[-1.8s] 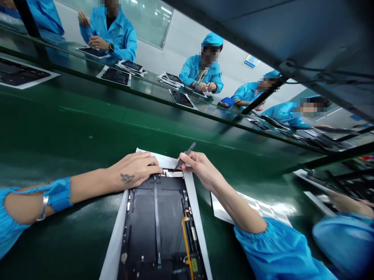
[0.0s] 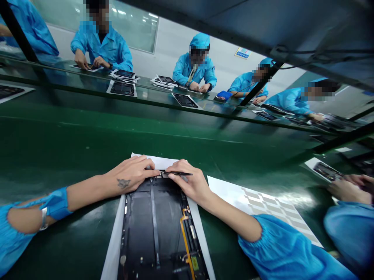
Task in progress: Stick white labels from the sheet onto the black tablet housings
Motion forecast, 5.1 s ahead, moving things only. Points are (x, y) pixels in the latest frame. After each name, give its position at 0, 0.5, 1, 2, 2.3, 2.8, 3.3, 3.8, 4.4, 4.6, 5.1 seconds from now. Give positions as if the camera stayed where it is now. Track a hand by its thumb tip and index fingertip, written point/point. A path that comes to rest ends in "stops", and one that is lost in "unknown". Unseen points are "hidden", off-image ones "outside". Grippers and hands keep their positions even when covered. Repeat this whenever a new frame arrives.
black tablet housing on white liner: (159, 228) (157, 235) (157, 230) (159, 255) (149, 251) (142, 245) (147, 236) (144, 244) (142, 243) (144, 242) (171, 240)
black tweezers: (177, 173) (197, 163) (195, 164) (171, 172) (175, 175) (183, 180) (187, 176) (176, 174) (181, 176) (178, 179) (191, 159)
left hand: (145, 172)/(159, 174) (149, 175)/(165, 176) (150, 175)/(166, 176) (150, 173)/(158, 174) (148, 173)/(152, 178) (149, 175)/(158, 177) (150, 174)/(158, 177) (150, 174)/(157, 177) (149, 174)/(158, 176) (150, 173)/(158, 177) (150, 165)/(148, 165)
right hand: (168, 174)/(163, 175) (192, 160)/(189, 166) (188, 161)/(185, 167) (172, 172)/(169, 176) (165, 174)/(163, 178) (178, 176)/(169, 177) (182, 174)/(177, 179) (172, 175)/(167, 178) (178, 174)/(165, 174) (176, 177)/(161, 177) (185, 156)/(179, 159)

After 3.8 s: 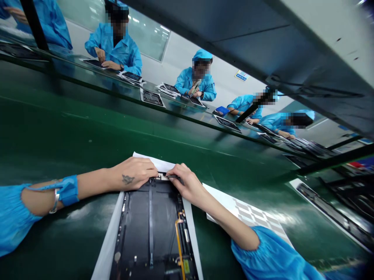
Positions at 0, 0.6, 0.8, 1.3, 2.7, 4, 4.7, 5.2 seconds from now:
black tablet housing on white liner: (154, 231) (153, 228) (154, 228) (174, 233) (115, 94) stops
black tweezers: (174, 177) (179, 179) (176, 182) (190, 164) (168, 199) (170, 197) stops
left hand: (149, 174)/(156, 178) (148, 174)/(156, 177) (149, 173)/(156, 178) (150, 165)/(147, 165) (168, 165)/(174, 157) stops
right hand: (170, 177)/(164, 180) (176, 177)/(163, 176) (173, 180)/(160, 178) (184, 160)/(178, 163) (168, 192)/(161, 191) stops

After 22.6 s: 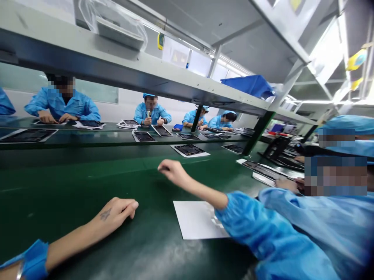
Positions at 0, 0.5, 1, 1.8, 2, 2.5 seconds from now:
black tweezers: hidden hidden hidden (220, 192) (239, 194) (244, 214)
black tablet housing on white liner: (189, 150) (185, 151) (183, 151) (125, 273) (130, 275) (129, 266)
left hand: (138, 202)/(129, 219) (139, 196)/(132, 216) (137, 193)/(132, 213) outside outside (202, 245)/(211, 233)

